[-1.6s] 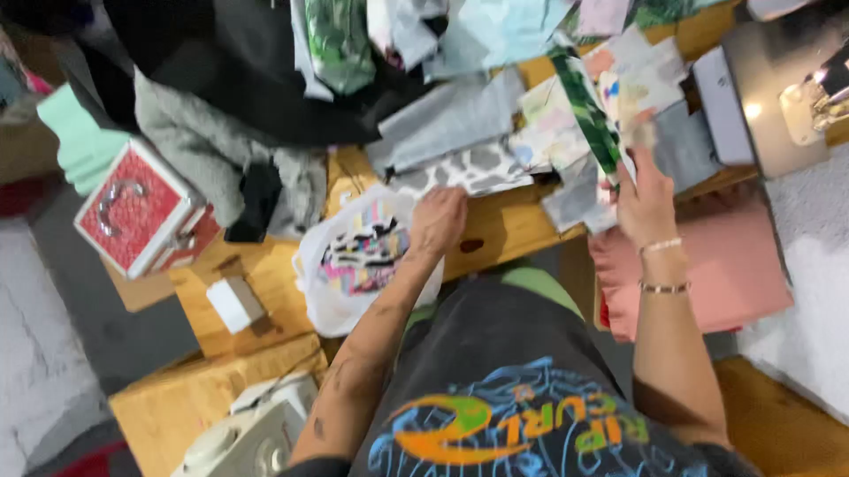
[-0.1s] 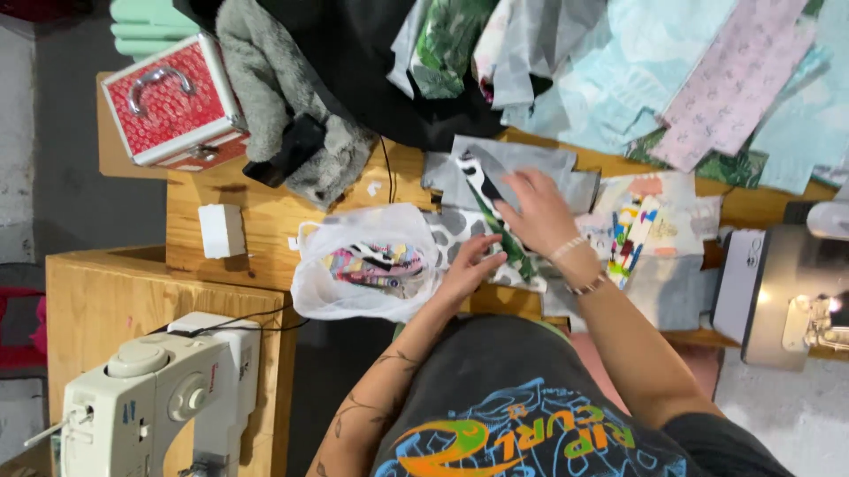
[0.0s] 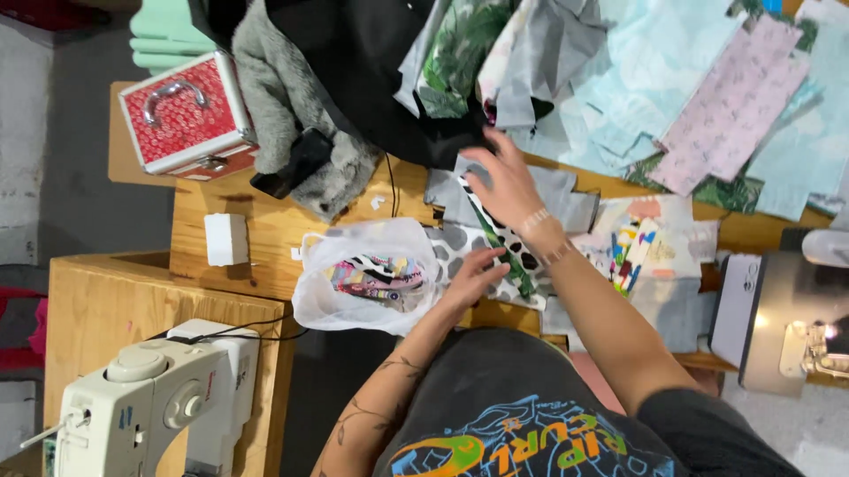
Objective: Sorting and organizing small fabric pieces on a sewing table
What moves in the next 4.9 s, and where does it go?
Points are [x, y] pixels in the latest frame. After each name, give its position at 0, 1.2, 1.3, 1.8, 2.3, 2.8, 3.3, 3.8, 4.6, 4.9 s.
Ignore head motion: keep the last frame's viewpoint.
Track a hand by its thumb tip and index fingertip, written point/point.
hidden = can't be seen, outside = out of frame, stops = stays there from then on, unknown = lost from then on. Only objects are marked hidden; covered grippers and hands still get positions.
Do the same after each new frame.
green leaf and cow-print fabric strips: [497, 236] [482, 212] [474, 211] stops
white plastic bag of fabric strips: [367, 276] [367, 276] [367, 276] [368, 281] [333, 315] [347, 306] [343, 331] [359, 315] [284, 438] outside
left hand: [512, 269]/[507, 249] [499, 260]/[487, 229] [498, 272]/[484, 240] [330, 284]/[268, 273] [234, 339]/[229, 336] [246, 364]/[250, 355] [236, 441]/[247, 380] [244, 433]/[254, 406] outside outside
right hand: [471, 174]/[463, 154] [579, 213]/[559, 216] [568, 217]/[550, 222] [406, 293]/[414, 244] [381, 255]/[370, 255] [384, 275]/[379, 229] [422, 308]/[404, 281] [476, 262]/[483, 277] [366, 368]/[351, 297] [259, 446]/[238, 424]

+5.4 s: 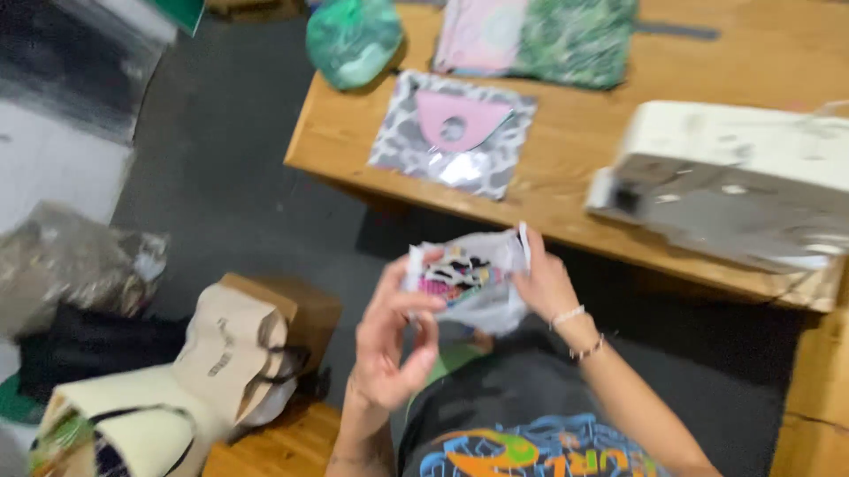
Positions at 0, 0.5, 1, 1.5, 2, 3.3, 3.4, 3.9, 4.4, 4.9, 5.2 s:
white plastic bag of fabric strips: [467, 278] [295, 155] [321, 87] [327, 93] outside [318, 22] [304, 15] [308, 102] [327, 97] [343, 78] outside
left hand: [438, 353]/[444, 306] [183, 145]/[167, 124] [270, 71]/[242, 38] [286, 92]/[284, 93] outside outside [300, 23]/[315, 24] [320, 110]/[327, 124] [322, 110]/[334, 105] [263, 86]/[265, 82] [245, 95]/[253, 94]
right hand: [516, 272]/[522, 229] [408, 132]/[407, 124] [378, 93]/[386, 85] [379, 85]/[387, 72] [213, 9]/[214, 30] [301, 79]/[300, 89] [278, 110]/[281, 122] [315, 75]/[301, 76] [338, 128]/[350, 115] [357, 70]/[370, 81] outside

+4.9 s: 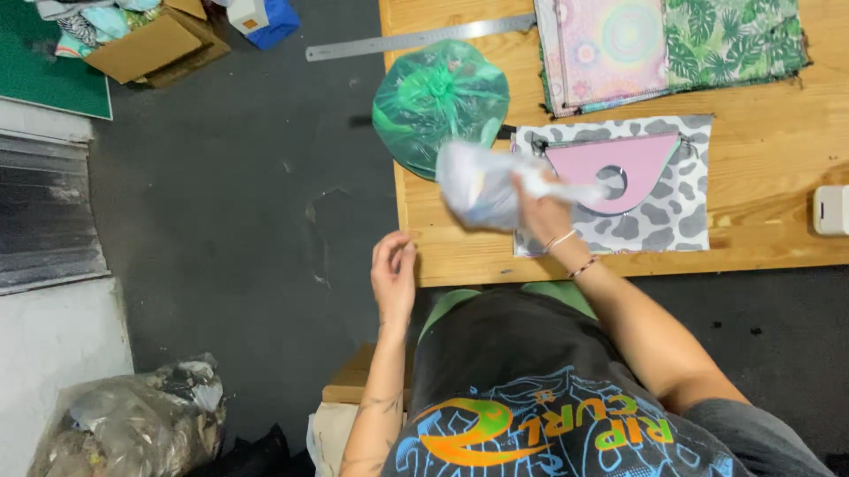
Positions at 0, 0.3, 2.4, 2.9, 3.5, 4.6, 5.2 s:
white plastic bag of fabric strips: [486, 186] outside hidden hidden hidden hidden hidden
left hand: [412, 246]/[410, 239] [389, 263]/[391, 254] unknown
right hand: [511, 173]/[522, 177] outside/[531, 2] outside outside outside outside outside

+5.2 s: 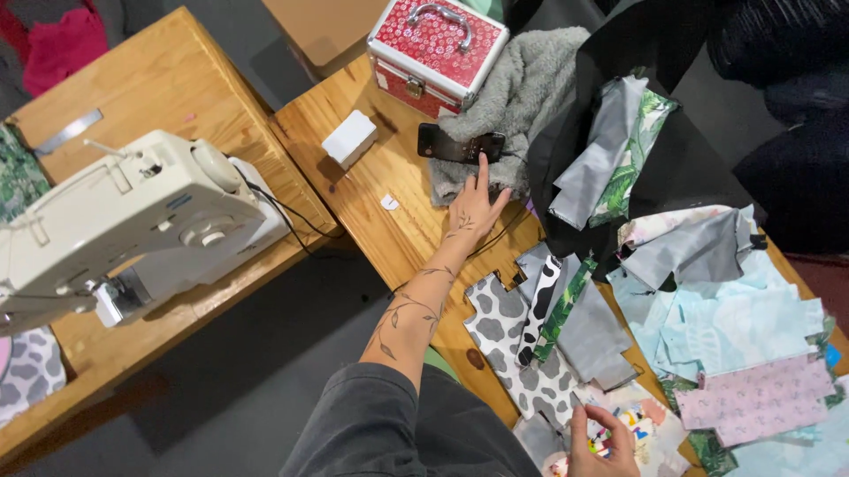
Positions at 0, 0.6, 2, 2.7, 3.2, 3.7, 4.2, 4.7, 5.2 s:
left hand: [509, 187]/[483, 153] [505, 187]/[481, 151] [473, 192]/[463, 149] [473, 195]/[466, 149] [484, 209]/[476, 157] [519, 320]/[520, 316] [557, 369]/[552, 304] [621, 462]/[663, 422] outside/[655, 444]
right hand: [583, 406]/[587, 409] [574, 400]/[581, 404] [394, 317]/[396, 315] [401, 316]/[404, 316] [443, 342]/[447, 340] [551, 442]/[557, 436] [572, 458]/outside outside outside

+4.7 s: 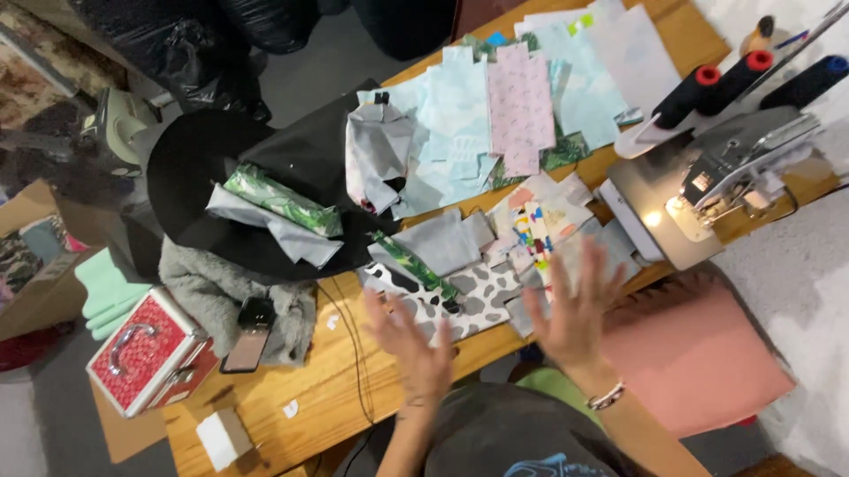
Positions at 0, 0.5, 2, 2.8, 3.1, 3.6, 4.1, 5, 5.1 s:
green leaf and cow-print fabric strips: [413, 273] [413, 273] [350, 324] [319, 347] [334, 359] stops
small clear plastic container: hidden hidden [829, 150] [831, 243] [668, 302] [550, 342] [539, 347] [530, 343] [517, 343]
left hand: [446, 315]/[387, 296] [498, 305]/[453, 268] [378, 334]/[357, 334] [344, 376]/[315, 362] [558, 349]/[510, 292] [569, 344]/[561, 337] [559, 349]/[547, 336] [553, 346]/[533, 331] [542, 349]/[523, 337]
right hand: [520, 287]/[552, 254] [561, 282]/[586, 246] [828, 163]/outside outside [653, 310]/[670, 280] [819, 170]/[798, 170] [794, 138]/[736, 138] [792, 224]/[763, 217] [754, 261]/[727, 255]

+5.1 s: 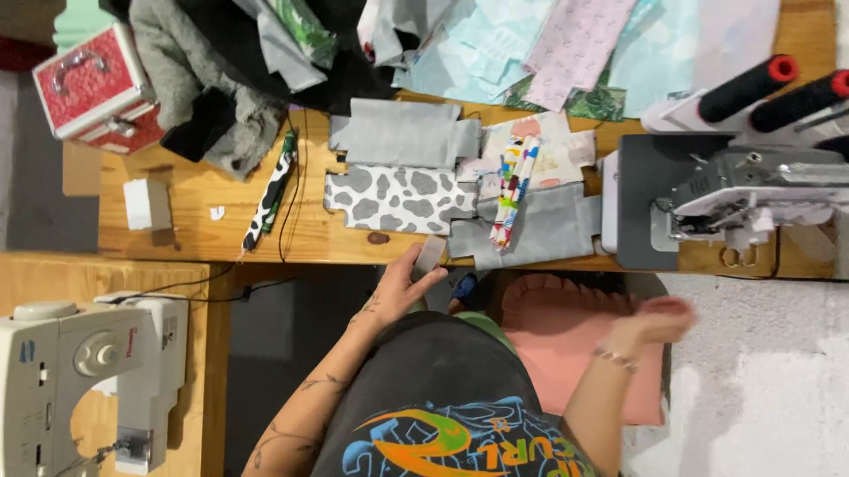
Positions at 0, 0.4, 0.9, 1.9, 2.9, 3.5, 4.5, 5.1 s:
gray and cow-print fabric panel: [402, 166] [402, 166] [402, 166] [383, 194] [377, 182] [376, 182] [381, 184] [378, 174]
small clear plastic container: [428, 256] [431, 233] [465, 123] [535, 219] [593, 255] [585, 251] [552, 222] [548, 247]
left hand: [446, 272]/[438, 255] [428, 254]/[426, 228] [371, 221]/[373, 196] [373, 189]/[375, 186] [430, 216]/[427, 197] [374, 213]/[336, 190] [407, 207]/[394, 186] [398, 169]/[398, 163]
right hand: [692, 305]/[674, 288] [409, 252]/[422, 221] [451, 130]/[466, 111] [521, 213]/[542, 200] [574, 249]/[591, 232] [565, 251]/[581, 234] [540, 226]/[553, 210] [541, 262]/[560, 259]

